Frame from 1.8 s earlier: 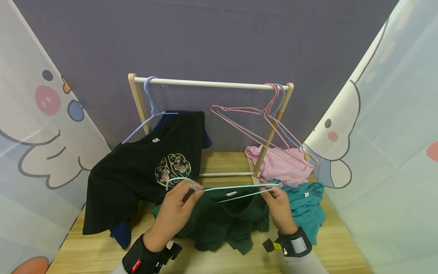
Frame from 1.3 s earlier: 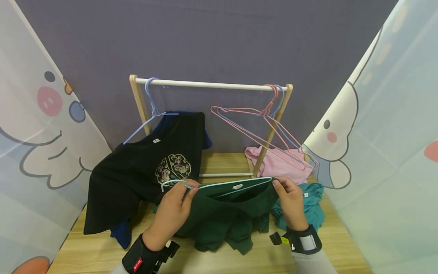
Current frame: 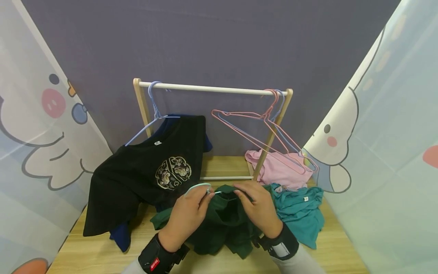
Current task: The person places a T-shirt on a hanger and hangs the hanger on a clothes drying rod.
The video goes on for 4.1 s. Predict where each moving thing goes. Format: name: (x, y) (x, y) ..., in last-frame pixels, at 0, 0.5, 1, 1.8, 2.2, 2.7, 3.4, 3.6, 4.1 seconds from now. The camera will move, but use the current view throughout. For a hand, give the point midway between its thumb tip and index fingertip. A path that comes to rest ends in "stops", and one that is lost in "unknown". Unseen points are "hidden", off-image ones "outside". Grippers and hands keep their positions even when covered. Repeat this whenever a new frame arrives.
mint green hanger: (209, 190) (207, 191) (203, 190) (203, 186) (211, 196) (215, 198) (224, 192) (230, 187) (236, 180)
left hand: (212, 198) (209, 197) (203, 195) (199, 192) (208, 203) (212, 205) (210, 201) (201, 198) (189, 194)
right hand: (234, 191) (228, 195) (265, 180) (262, 201) (264, 191) (249, 201) (247, 199) (253, 193) (261, 190)

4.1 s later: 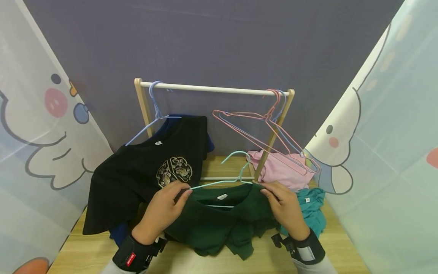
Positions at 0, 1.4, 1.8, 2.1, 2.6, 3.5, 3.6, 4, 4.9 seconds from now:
dark green T-shirt: (220, 219) (222, 225) (222, 224) (222, 225) (228, 213) (242, 205) (237, 206) (232, 206) (222, 194)
mint green hanger: (237, 180) (226, 191) (231, 189) (232, 192) (254, 176) (258, 149) (246, 154) (237, 156) (221, 117)
black printed T-shirt: (149, 174) (149, 174) (149, 174) (149, 174) (149, 174) (159, 176) (159, 177) (161, 177) (164, 180)
left hand: (189, 194) (199, 199) (192, 197) (191, 196) (174, 179) (114, 149) (114, 151) (117, 159) (129, 168)
right hand: (262, 191) (259, 204) (263, 206) (270, 219) (295, 205) (265, 206) (256, 208) (241, 212) (224, 181)

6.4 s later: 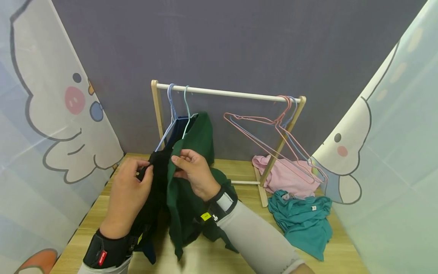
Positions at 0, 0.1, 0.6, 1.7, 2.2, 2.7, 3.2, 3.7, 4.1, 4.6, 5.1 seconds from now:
dark green T-shirt: (192, 186) (190, 187) (192, 184) (191, 177) stops
black printed T-shirt: (159, 183) (158, 183) (158, 173) (148, 167) (150, 166) (150, 167) (149, 167) stops
teal T-shirt: (302, 220) (302, 220) (302, 220) (295, 216) (293, 218) (292, 225) (274, 234) (255, 228) (241, 222) (238, 221) (241, 223)
left hand: (144, 168) (144, 168) (156, 166) (149, 168) (149, 171) (148, 172) stops
right hand: (170, 158) (169, 158) (174, 159) (299, 203) (300, 215) (297, 228) (271, 239) (244, 232) (227, 226) (224, 224) (243, 215)

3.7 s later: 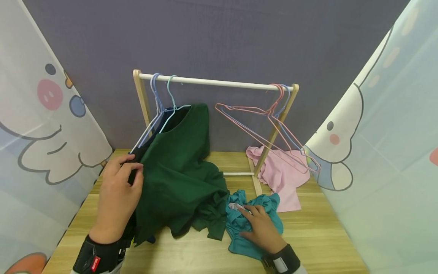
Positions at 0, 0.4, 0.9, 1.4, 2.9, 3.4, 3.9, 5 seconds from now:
black printed T-shirt: (135, 166) (133, 167) (132, 166) (132, 168) (132, 169) (133, 168) (132, 168) (118, 190)
teal T-shirt: (249, 222) (235, 217) (232, 215) (235, 217) (239, 217) stops
light pink hanger: (267, 115) (267, 115) (267, 115) (267, 115) (264, 117) (268, 108) (265, 143) (254, 171)
left hand: (135, 170) (132, 169) (132, 168) (132, 169) (132, 171) (132, 172) (133, 168) (167, 181)
right hand: (239, 226) (222, 220) (218, 218) (237, 209) (279, 156) (283, 152) (286, 184) (274, 208)

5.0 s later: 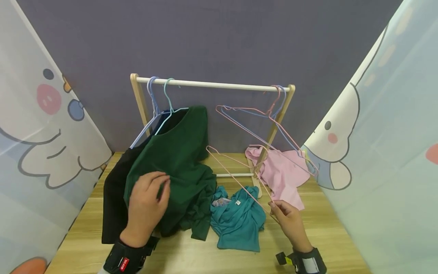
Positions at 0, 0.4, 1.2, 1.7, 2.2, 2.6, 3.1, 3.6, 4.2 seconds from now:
teal T-shirt: (238, 218) (238, 218) (238, 218) (240, 218) (234, 211) (223, 207) (215, 214) stops
light pink hanger: (252, 171) (252, 172) (252, 174) (252, 175) (254, 174) (258, 170) (256, 180) (258, 190) (255, 189)
left hand: (165, 183) (207, 214) (215, 217) (217, 201) (213, 175) (206, 161) (188, 174) (185, 172) (188, 180)
right hand: (273, 209) (273, 211) (272, 213) (273, 214) (275, 214) (279, 213) (285, 220) (290, 226) (286, 225)

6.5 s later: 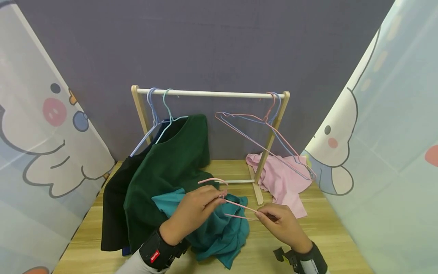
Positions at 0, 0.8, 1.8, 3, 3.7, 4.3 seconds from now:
teal T-shirt: (218, 230) (218, 228) (217, 226) (228, 217) (229, 220) (229, 226)
light pink hanger: (226, 199) (222, 194) (218, 192) (210, 183) (216, 192) (226, 196)
left hand: (224, 203) (216, 198) (213, 195) (201, 187) (211, 195) (226, 206)
right hand: (259, 221) (270, 207) (238, 209) (277, 195) (277, 196) (248, 203)

